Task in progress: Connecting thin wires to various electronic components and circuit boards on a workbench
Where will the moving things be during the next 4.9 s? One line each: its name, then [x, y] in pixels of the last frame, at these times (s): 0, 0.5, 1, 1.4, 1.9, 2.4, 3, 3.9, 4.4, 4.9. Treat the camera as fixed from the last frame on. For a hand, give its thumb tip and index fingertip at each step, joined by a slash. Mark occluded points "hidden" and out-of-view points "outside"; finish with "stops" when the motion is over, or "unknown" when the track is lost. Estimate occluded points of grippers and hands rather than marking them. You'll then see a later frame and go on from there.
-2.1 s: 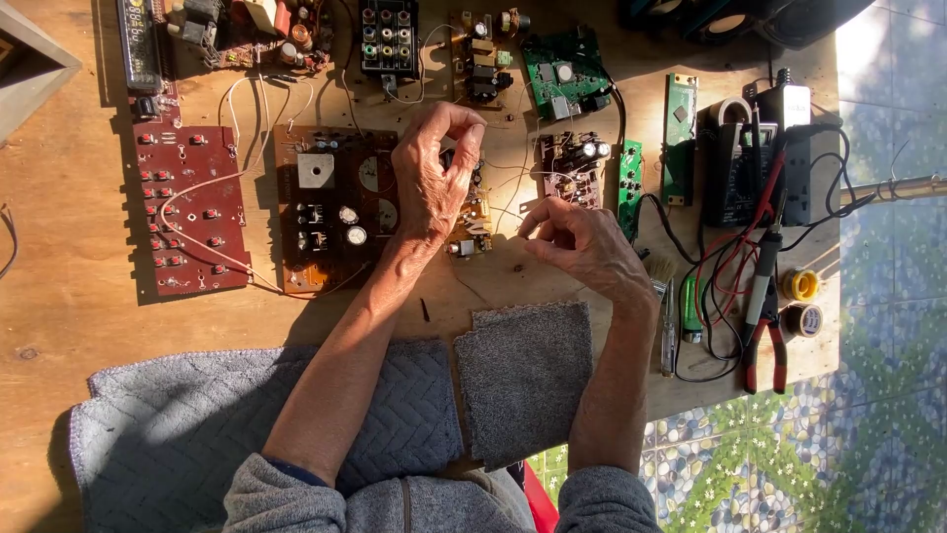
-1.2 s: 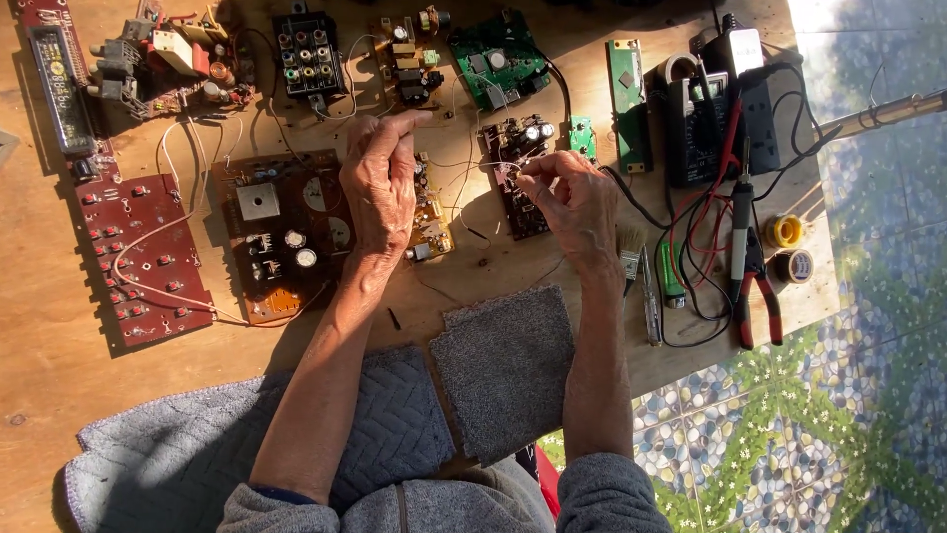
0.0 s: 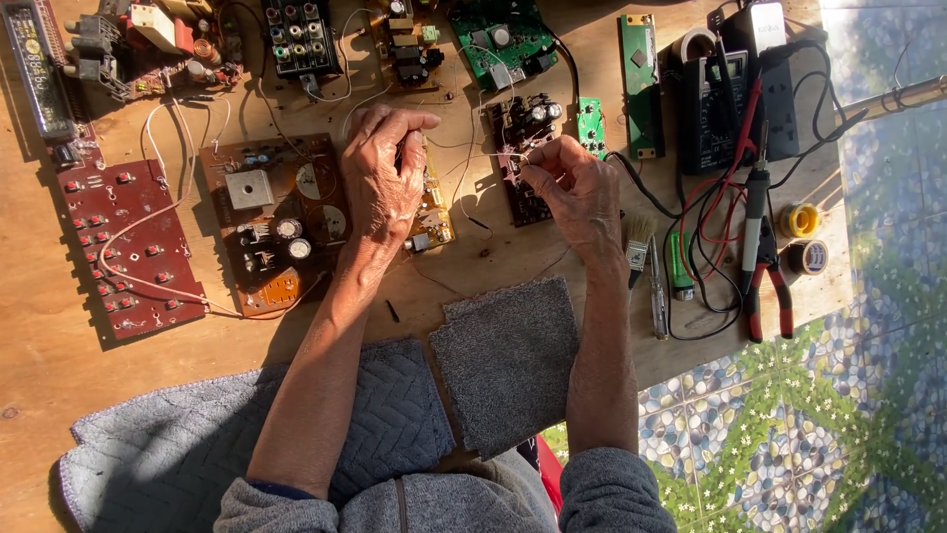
left hand: [414, 130]/[433, 125] [413, 131]/[432, 127] [406, 144]/[429, 126] [406, 141]/[429, 122] [404, 128]/[426, 122] [405, 128]/[426, 122] [408, 127]/[430, 121] [406, 130]/[427, 124] [407, 129]/[428, 123] [446, 135]/[438, 124]
right hand: [520, 167]/[528, 165] [525, 163]/[530, 162] [528, 165]/[532, 163] [524, 180]/[528, 176] [507, 193]/[515, 174] [510, 196]/[518, 179] [513, 195]/[522, 180] [513, 193]/[524, 182] [518, 183]/[526, 180] [517, 182]/[527, 183]

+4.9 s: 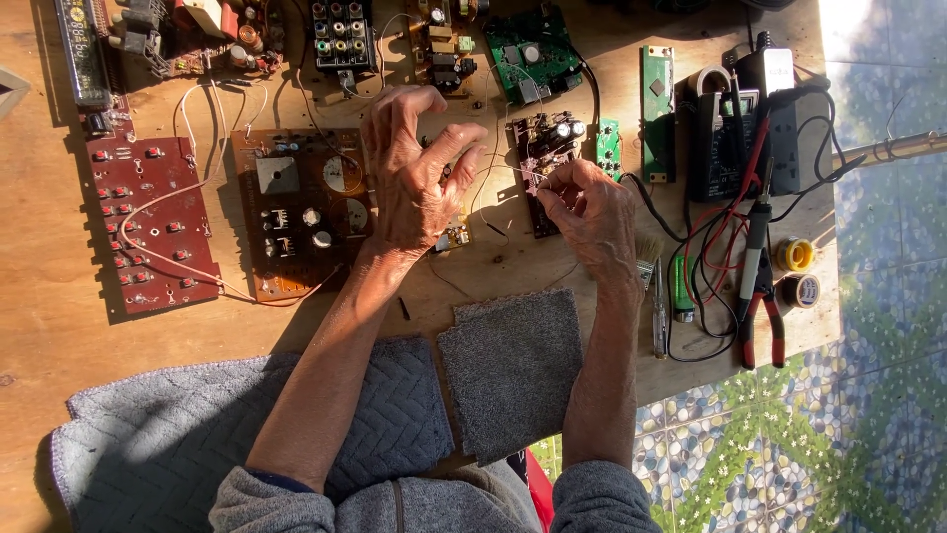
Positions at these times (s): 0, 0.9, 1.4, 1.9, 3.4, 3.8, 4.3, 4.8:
thin white wire: [511, 169] [521, 171] [522, 185] [523, 183] [521, 197] stops
left hand: [479, 140]/[473, 129] [483, 158]/[484, 152] [504, 174]/[507, 166] [500, 174]/[486, 177] [499, 177]/[493, 186] [500, 179]/[489, 182] stops

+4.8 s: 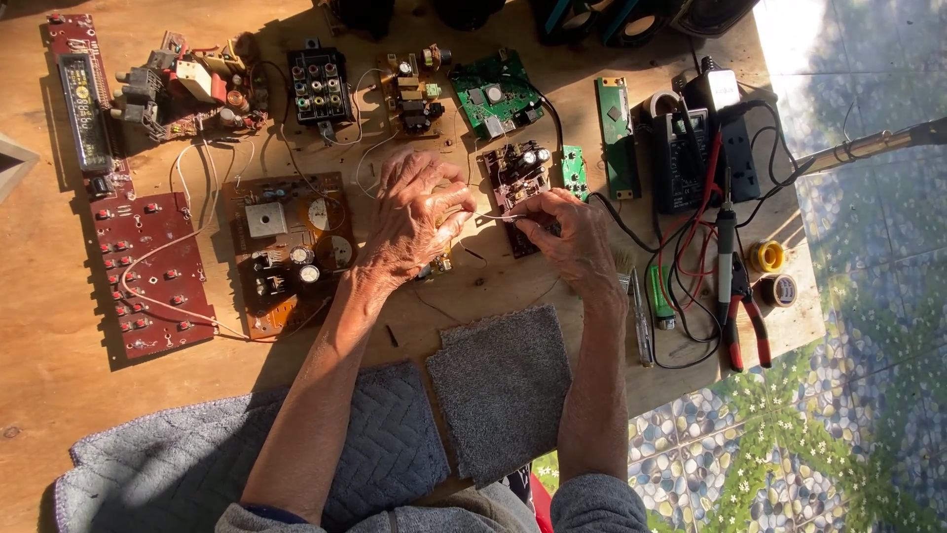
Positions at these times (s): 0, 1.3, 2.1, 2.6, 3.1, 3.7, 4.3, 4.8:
left hand: [465, 209]/[458, 212] [480, 218]/[471, 215] [488, 224]/[477, 222] [495, 215]/[466, 214] [489, 225]/[476, 222] stops
right hand: [515, 218]/[512, 212] [520, 222]/[516, 210] [518, 211]/[517, 207] [521, 216]/[523, 213] [526, 207]/[523, 206] [517, 217]/[518, 210] [521, 214]/[528, 215] [522, 216]/[532, 222]

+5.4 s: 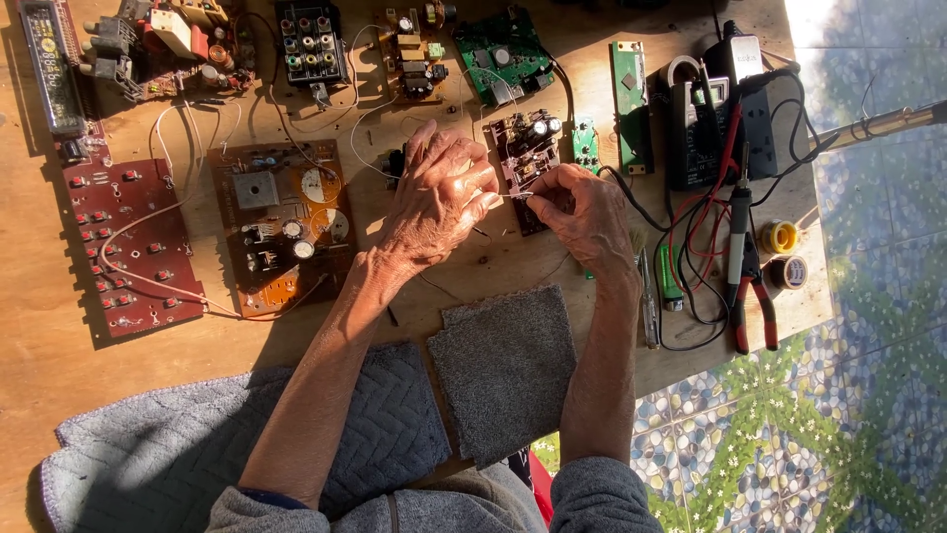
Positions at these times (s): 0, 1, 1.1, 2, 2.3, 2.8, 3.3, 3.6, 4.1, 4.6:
right hand: [529, 199]/[533, 195] [523, 196]/[526, 187] [523, 197]/[527, 187] [524, 192]/[519, 181] [525, 191]/[520, 181] [522, 196]/[518, 190] [519, 197]/[520, 190] [517, 196]/[520, 184] [520, 196]/[525, 185] [526, 197]/[534, 195]

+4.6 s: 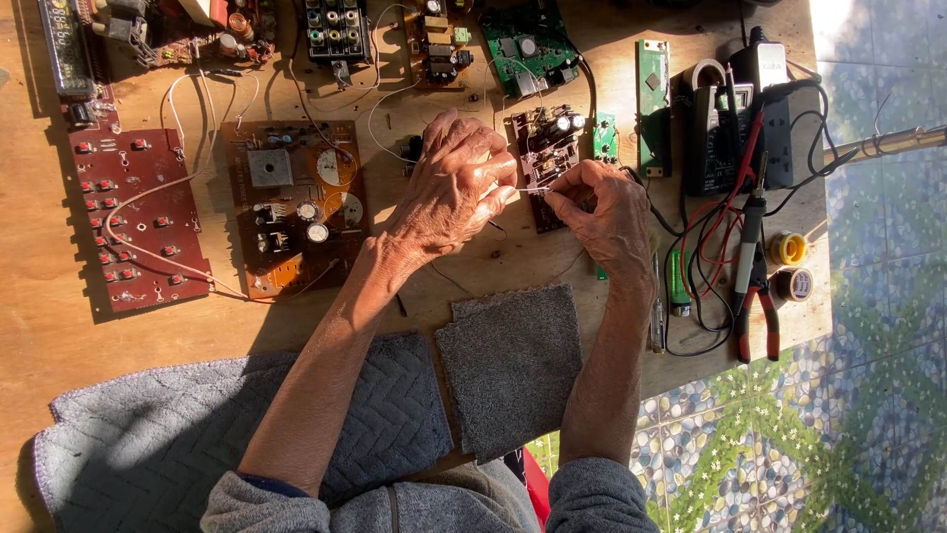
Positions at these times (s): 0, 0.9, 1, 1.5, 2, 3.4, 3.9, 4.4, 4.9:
left hand: [511, 186]/[495, 187] [526, 190]/[508, 190] [527, 189]/[508, 190] [521, 180]/[504, 183] [528, 184]/[510, 187] [521, 193]/[510, 189] [527, 194]/[516, 193] [528, 194]/[518, 190] [533, 183]/[514, 193]
right hand: [547, 194]/[554, 192] [550, 192]/[552, 193] [548, 192]/[551, 193] [545, 186]/[551, 191] [540, 189]/[549, 192] [544, 178]/[540, 177] stops

